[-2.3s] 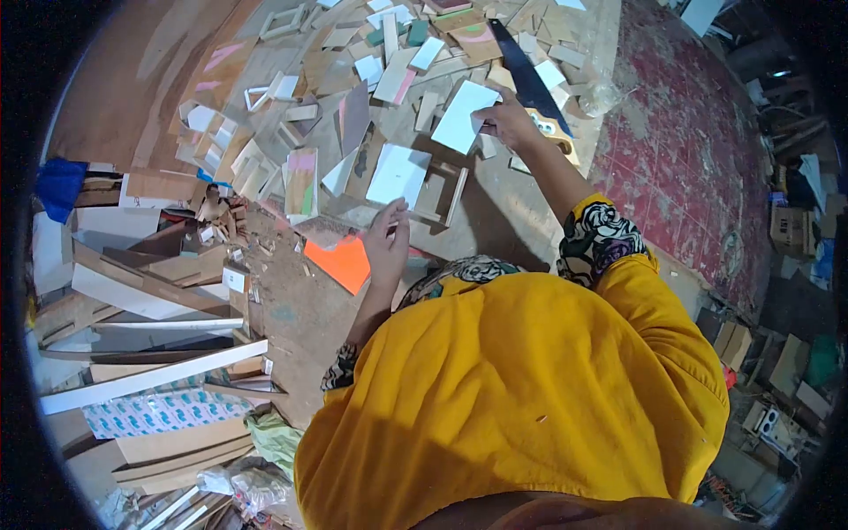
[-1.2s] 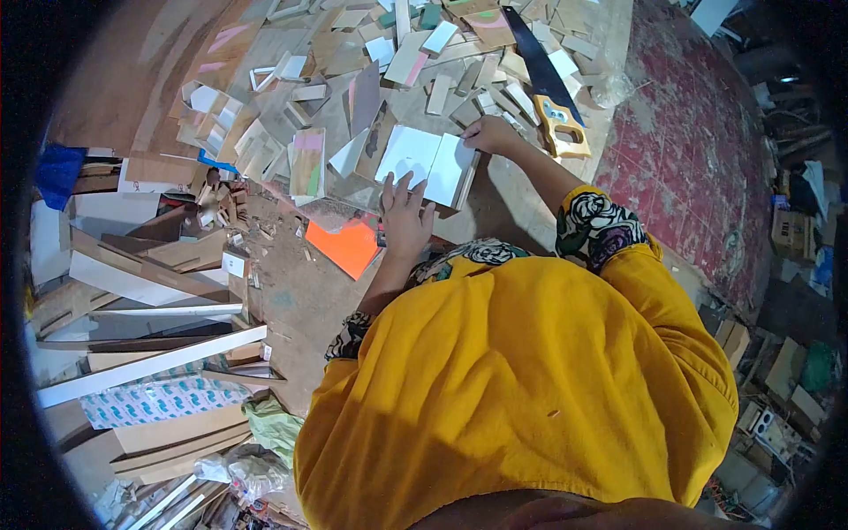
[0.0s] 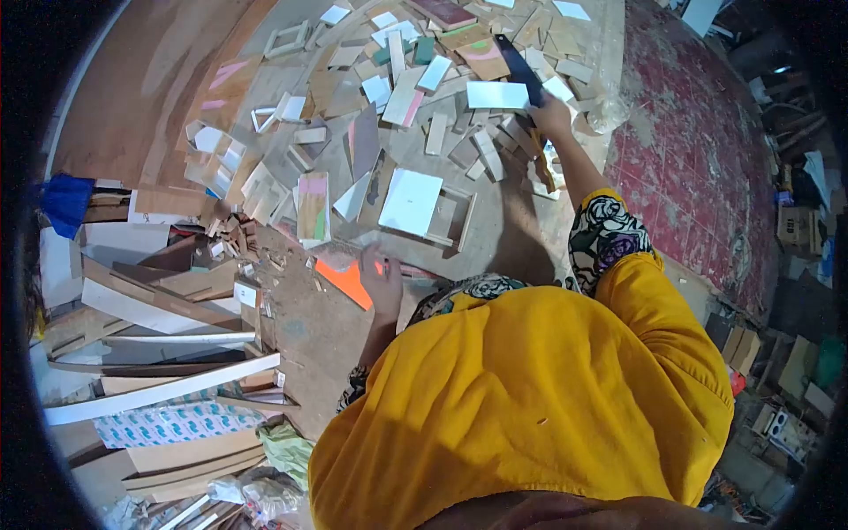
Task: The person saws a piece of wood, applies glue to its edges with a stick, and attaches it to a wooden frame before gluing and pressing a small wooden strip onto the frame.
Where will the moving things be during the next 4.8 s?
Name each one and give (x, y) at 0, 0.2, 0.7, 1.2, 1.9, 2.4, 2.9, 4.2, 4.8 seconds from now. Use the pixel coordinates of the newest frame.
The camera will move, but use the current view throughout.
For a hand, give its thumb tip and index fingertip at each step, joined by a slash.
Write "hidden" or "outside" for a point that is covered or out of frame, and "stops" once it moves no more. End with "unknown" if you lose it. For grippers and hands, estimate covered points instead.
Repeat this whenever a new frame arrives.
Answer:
small white wood piece: (376, 90) (376, 90) (376, 90) (376, 90) (376, 90) (385, 55) (447, 193) (476, 88) (476, 88)
plywood offcut with pink edge: (404, 97) (404, 97) (404, 97) (404, 97) (404, 97) (404, 97) (404, 97) (410, 84) (447, 96)
left hand: (394, 259)/(381, 243) (380, 237)/(363, 225) (387, 224)/(383, 232) (387, 225)/(382, 225) (387, 224)/(383, 230) stops
right hand: (531, 108)/(541, 94) (486, 126)/(485, 113) (433, 179)/(435, 173) (383, 94)/(386, 88) (397, 81)/(401, 75) (387, 77)/(403, 68) (450, 183)/(442, 180) (406, 124)/(396, 95) (457, 113)/(449, 98)

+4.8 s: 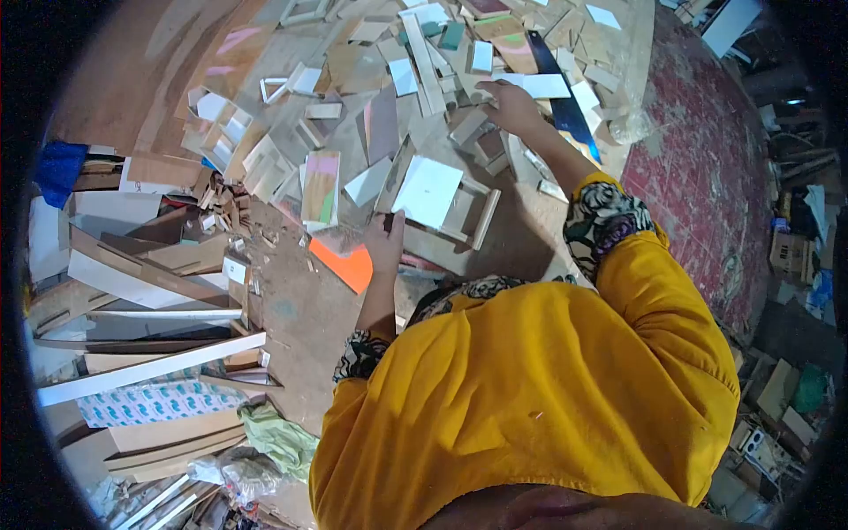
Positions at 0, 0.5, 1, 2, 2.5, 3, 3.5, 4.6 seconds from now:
wooden frame with white panel: (439, 197) (437, 194) (435, 194) (436, 196) (434, 195) (435, 193) (436, 194) (453, 213)
left hand: (399, 215)/(394, 222) (402, 205)/(394, 197) (413, 228)/(384, 210) (402, 208)/(392, 216) (402, 209)/(392, 219) (404, 210)/(389, 217) (394, 210)/(388, 205) (394, 215)/(406, 200)
right hand: (486, 105)/(479, 89) (511, 201)/(515, 192) (459, 171)/(463, 167) (456, 175)/(462, 169) (461, 175)/(459, 171) (468, 181)/(459, 170) (505, 183)/(511, 170) (502, 209)/(500, 194)

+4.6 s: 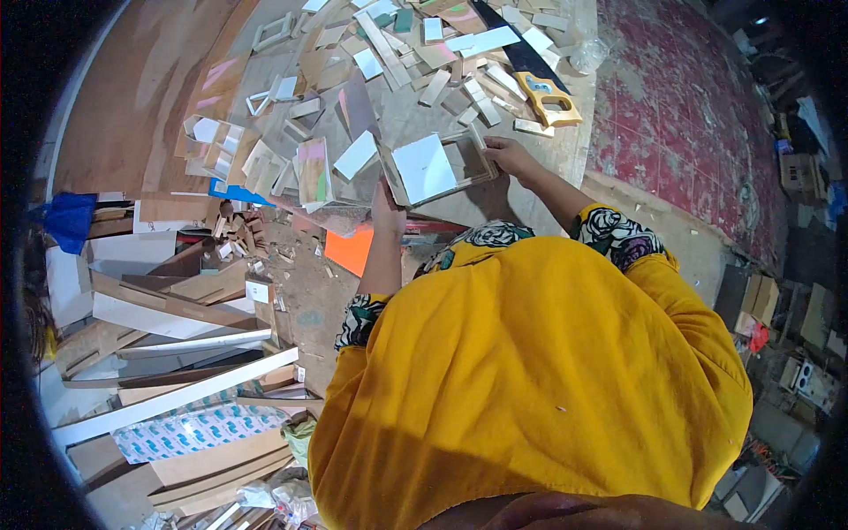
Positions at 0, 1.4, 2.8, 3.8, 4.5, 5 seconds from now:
wooden frame with white panel: (436, 166) (423, 168) stops
short pale wooden slat: (482, 102) (482, 102) (469, 46) stops
left hand: (380, 177)/(389, 163) (389, 179)/(381, 175) (385, 178)/(386, 194) (388, 187)/(382, 192) (386, 181)/(388, 190) (387, 185)/(377, 189)
right hand: (482, 152)/(479, 142) (475, 205)/(470, 193) (468, 84)/(458, 71) (468, 95)/(466, 90) (513, 1)/(515, 1) (530, 5)/(533, 6)

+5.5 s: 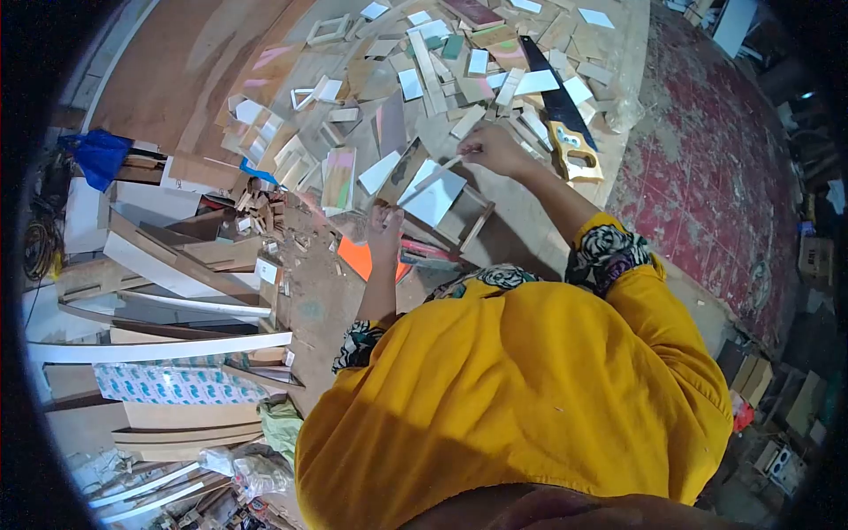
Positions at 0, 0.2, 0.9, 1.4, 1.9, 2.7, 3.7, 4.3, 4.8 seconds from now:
thin wooden strip: (429, 180) (410, 179) (405, 175) (403, 172) (400, 168) (401, 170) (402, 173) (388, 187) (396, 191)
left hand: (400, 211)/(394, 206) (395, 214)/(384, 198) (387, 203)/(381, 197) (387, 201)/(384, 194) (387, 199)/(381, 190) (386, 201)/(380, 192) (392, 198)/(382, 188) (388, 192)/(386, 199) (393, 196)/(388, 195)
right hand: (467, 158)/(462, 150) (439, 159)/(434, 153) (429, 155)/(428, 143) (430, 149)/(427, 136) (427, 145)/(427, 133) (422, 146)/(424, 139) (427, 148)/(427, 143) (417, 190)/(415, 186) (417, 197)/(416, 187)

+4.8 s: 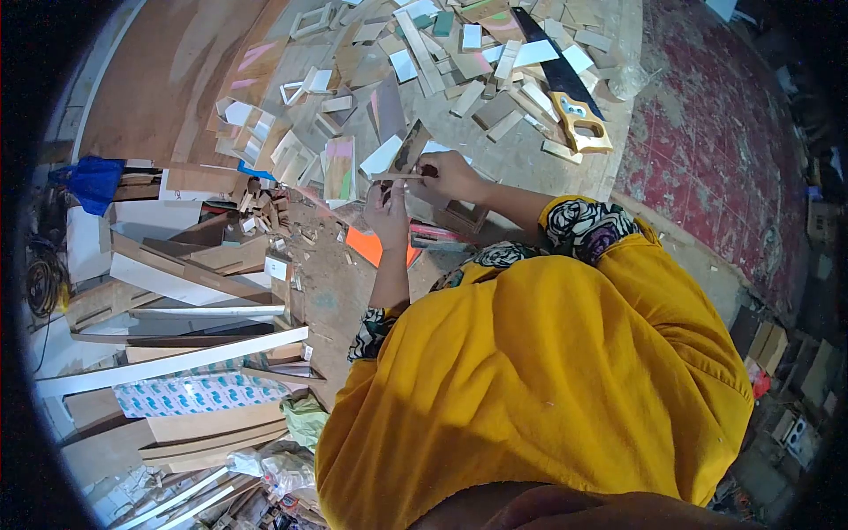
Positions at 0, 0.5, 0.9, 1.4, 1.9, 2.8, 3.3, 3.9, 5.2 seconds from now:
wooden frame with white panel: (444, 196) (446, 179) stops
thin wooden strip: (400, 176) (413, 161) (412, 160) (412, 160) (408, 159) (404, 158) (403, 155) (400, 156) (508, 203)
left hand: (397, 183)/(392, 181) (402, 189)/(386, 176) (405, 186)/(391, 173) (402, 187)/(392, 174) (399, 185)/(391, 176) (400, 182)/(388, 171) (397, 180)/(391, 172) (394, 182)/(388, 174) (503, 216)/(514, 210)
right hand: (422, 181)/(420, 171) (443, 139)/(440, 134) (433, 135)/(429, 128) (433, 135)/(430, 128) (428, 126)/(427, 123) (423, 124)/(428, 123) (427, 128)/(425, 123) (450, 128)/(451, 122) (520, 184)/(513, 183)

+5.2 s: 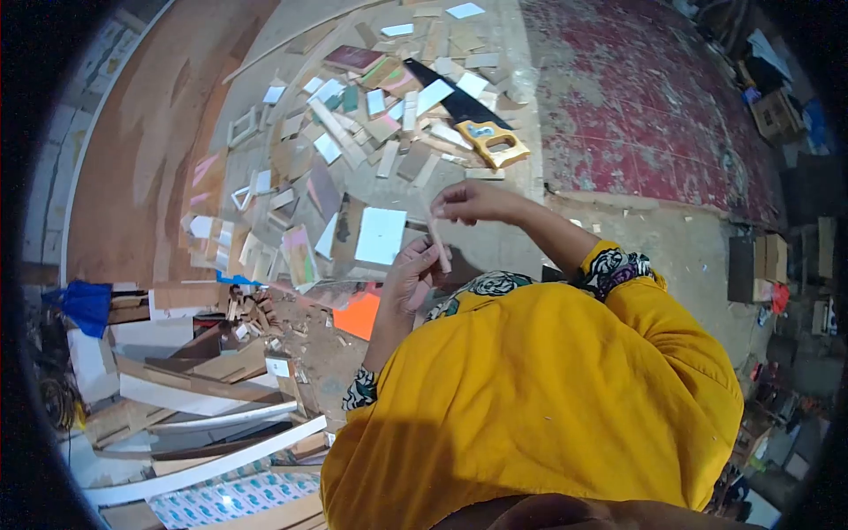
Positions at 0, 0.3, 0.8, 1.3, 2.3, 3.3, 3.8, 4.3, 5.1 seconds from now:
thin wooden strip: (436, 236) (447, 205) (502, 178) (499, 161) (509, 110) (506, 119) (488, 121) (458, 175) (439, 198)
thin glue applicator stick: hidden hidden (531, 66) (525, 74) (535, 61) (524, 68) (523, 94) (554, 56) (530, 74)
left hand: (433, 249)/(444, 241) (456, 225)/(459, 217) (502, 181)/(503, 174) (504, 167)/(502, 161) (526, 119)/(523, 116) (520, 135)/(512, 130) (505, 135)/(502, 138) (466, 186)/(472, 188) (451, 212)/(451, 202)
right hand: (440, 216)/(437, 217) (551, 71)/(559, 68) (530, 59)/(530, 58) (525, 65)/(526, 63) (585, 39)/(573, 44) (575, 69)/(562, 64) (572, 100)/(566, 91) (576, 53)/(573, 47) (532, 71)/(535, 69)

